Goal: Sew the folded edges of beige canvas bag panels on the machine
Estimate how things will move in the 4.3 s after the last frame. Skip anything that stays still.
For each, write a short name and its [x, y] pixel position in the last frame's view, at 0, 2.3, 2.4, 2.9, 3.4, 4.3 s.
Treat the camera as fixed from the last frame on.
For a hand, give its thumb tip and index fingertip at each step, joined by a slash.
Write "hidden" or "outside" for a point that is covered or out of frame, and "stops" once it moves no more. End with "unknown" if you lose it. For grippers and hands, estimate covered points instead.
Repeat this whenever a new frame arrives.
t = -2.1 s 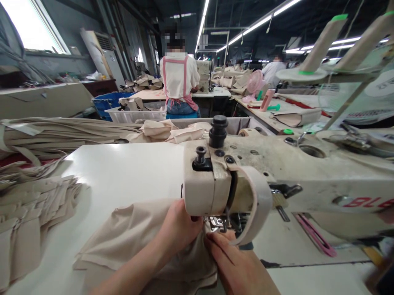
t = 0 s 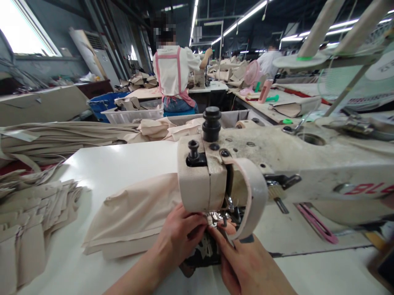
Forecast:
beige canvas bag panel with sewn corners: [143, 213] hidden [143, 205] [142, 210] [142, 207] [111, 190]
right hand: [231, 256]/[209, 232] [236, 249]/[218, 235] [235, 249]/[217, 232] [239, 249]/[217, 231] [240, 252]/[218, 235] [243, 247]/[221, 235]

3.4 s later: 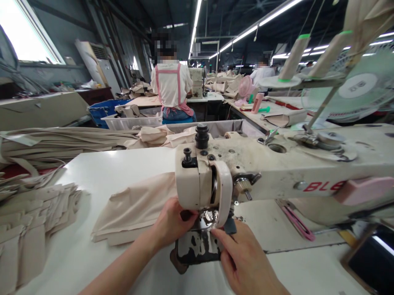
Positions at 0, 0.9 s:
beige canvas bag panel with sewn corners: [142, 208] [113, 192]
left hand: [194, 214]/[196, 218] [171, 183]/[170, 182]

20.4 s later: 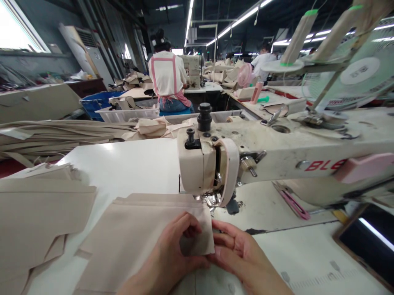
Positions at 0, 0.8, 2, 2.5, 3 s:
flat beige canvas panel with folded hem: [147, 242] [147, 240] [151, 222] [159, 233] [168, 245]
left hand: [207, 265]/[197, 241] [209, 262]/[216, 254] [194, 198]/[196, 204] unknown
right hand: [211, 244]/[203, 222] [204, 259]/[199, 262] [213, 235]/[202, 234] [214, 226]/[200, 214] [206, 244]/[200, 234]

